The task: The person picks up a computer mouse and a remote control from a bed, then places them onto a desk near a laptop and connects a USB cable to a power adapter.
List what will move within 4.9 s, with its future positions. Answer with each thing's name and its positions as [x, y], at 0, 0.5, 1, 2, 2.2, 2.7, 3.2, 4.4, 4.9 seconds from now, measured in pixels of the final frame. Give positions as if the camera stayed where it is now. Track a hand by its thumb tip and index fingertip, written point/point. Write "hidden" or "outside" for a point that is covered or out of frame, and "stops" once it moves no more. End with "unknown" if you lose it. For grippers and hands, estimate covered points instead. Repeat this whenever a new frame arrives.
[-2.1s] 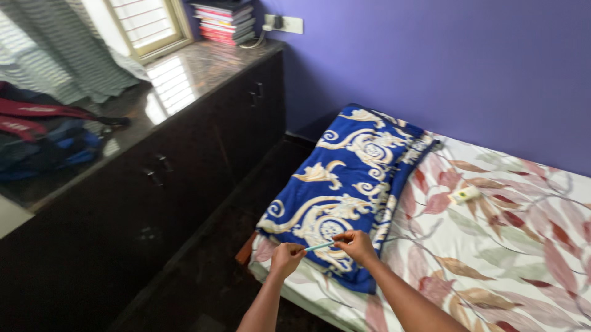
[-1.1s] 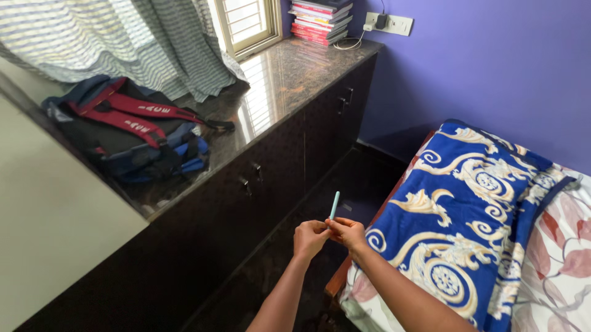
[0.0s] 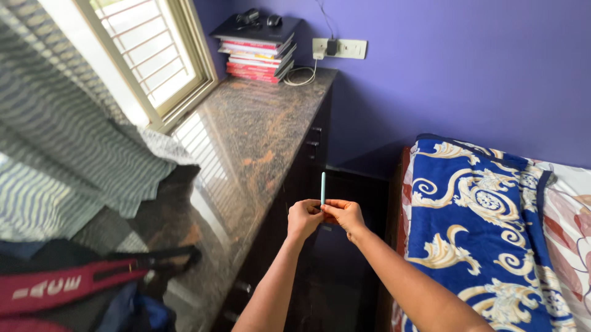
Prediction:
light blue pen: [323, 190] [308, 167] [305, 138] [311, 66] [303, 62] [298, 65] [296, 64] stops
left hand: [325, 212]/[320, 202] [309, 188]/[307, 183] [305, 158]/[303, 154] [310, 87]/[307, 84] [302, 82]/[300, 81] [293, 79]/[293, 79] [290, 79]/[290, 79] [297, 97]/[294, 95] [303, 99]/[296, 94]
right hand: [324, 206]/[324, 204] [310, 186]/[312, 185] [306, 156]/[308, 156] [315, 100]/[316, 99] [312, 95]/[312, 93] [312, 100]/[314, 92] [312, 103]/[312, 97] [310, 99]/[310, 92] [311, 97]/[310, 92]

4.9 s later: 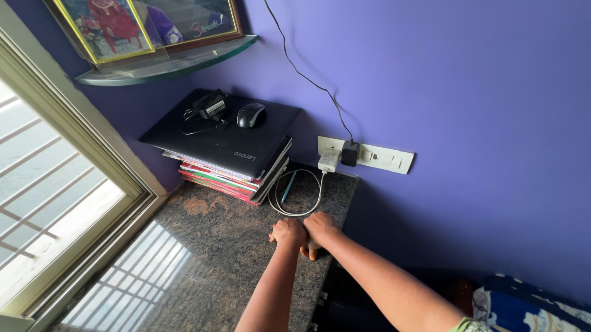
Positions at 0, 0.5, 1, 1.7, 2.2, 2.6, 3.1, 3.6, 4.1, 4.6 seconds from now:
left hand: [300, 249]/[291, 230] [308, 261]/[288, 231] [320, 301]/[287, 237] [296, 291]/[290, 267] outside/[311, 317] outside outside outside outside outside
right hand: [314, 259]/[314, 242] [316, 263]/[316, 235] [321, 265]/[320, 240] outside outside outside outside outside unknown

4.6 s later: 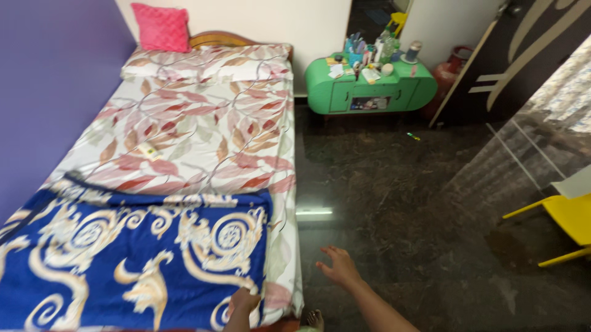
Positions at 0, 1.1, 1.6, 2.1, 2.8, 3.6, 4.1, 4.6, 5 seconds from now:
white remote control: [149, 151] [149, 151] [149, 151] [149, 151] [149, 151] [149, 151] [149, 151] [145, 141] [168, 146]
left hand: [260, 295]/[249, 288] [278, 211]/[266, 214] [270, 189]/[259, 195] [248, 174]/[239, 184] [219, 166]/[213, 176] [176, 148]/[169, 155] [165, 145]/[144, 143] [157, 143]/[142, 145] [170, 150]/[168, 152]
right hand: [318, 265]/[323, 249] [324, 167]/[322, 161] [300, 144]/[295, 138] [269, 132]/[264, 127] [235, 134]/[229, 130] [200, 141]/[192, 138] [204, 144]/[191, 143] [204, 147]/[192, 144] [198, 142]/[190, 139]

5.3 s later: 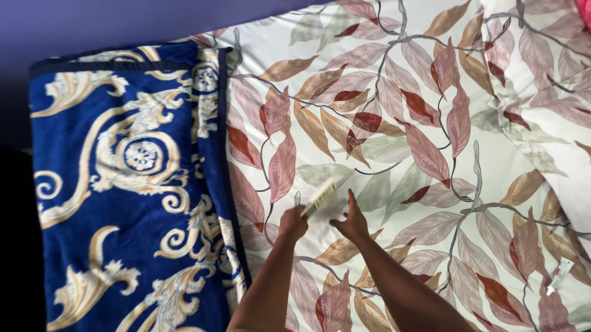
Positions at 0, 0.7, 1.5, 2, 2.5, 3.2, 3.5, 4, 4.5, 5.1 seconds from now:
white remote control: [319, 198] [301, 286] [273, 321] outside outside outside outside outside outside outside
left hand: [307, 215]/[305, 207] [280, 287]/[281, 280] outside outside outside outside outside outside outside outside
right hand: [330, 222]/[350, 189] [314, 311]/[315, 296] outside outside outside outside outside outside outside outside

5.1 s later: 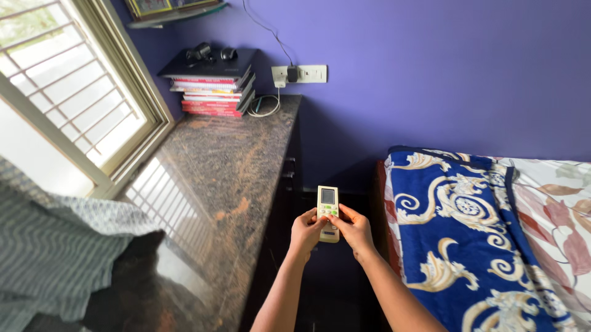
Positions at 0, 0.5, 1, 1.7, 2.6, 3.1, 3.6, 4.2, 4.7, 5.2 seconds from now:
white remote control: [328, 214] [307, 176] [300, 130] [292, 105] [285, 93] [285, 88] [283, 85] [279, 89] stops
left hand: [325, 217]/[320, 207] [306, 185]/[300, 179] [296, 141]/[290, 139] [288, 116]/[283, 116] [287, 107]/[280, 101] [289, 103]/[279, 100] [284, 101]/[278, 98] [286, 102]/[284, 103] [285, 102]/[283, 103] [289, 112]/[286, 112]
right hand: [330, 217]/[336, 203] [306, 200]/[312, 171] [300, 153]/[305, 130] [290, 124]/[294, 111] [287, 114]/[290, 107] [289, 108]/[289, 105] [288, 108]/[287, 106] [291, 110]/[288, 110] [290, 109]/[288, 109] [305, 134]/[306, 128]

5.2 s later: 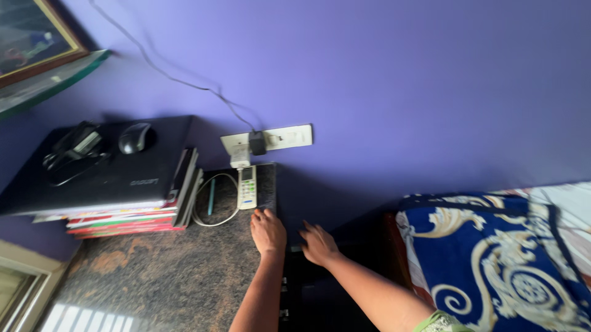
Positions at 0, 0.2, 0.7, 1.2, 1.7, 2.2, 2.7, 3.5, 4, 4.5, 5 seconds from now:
left hand: [271, 217]/[266, 215] [266, 221]/[258, 212] [259, 238]/[247, 223] [365, 281]/[356, 262] outside outside outside outside outside outside outside
right hand: [304, 246]/[301, 230] [357, 281]/[363, 266] outside outside outside outside outside outside unknown

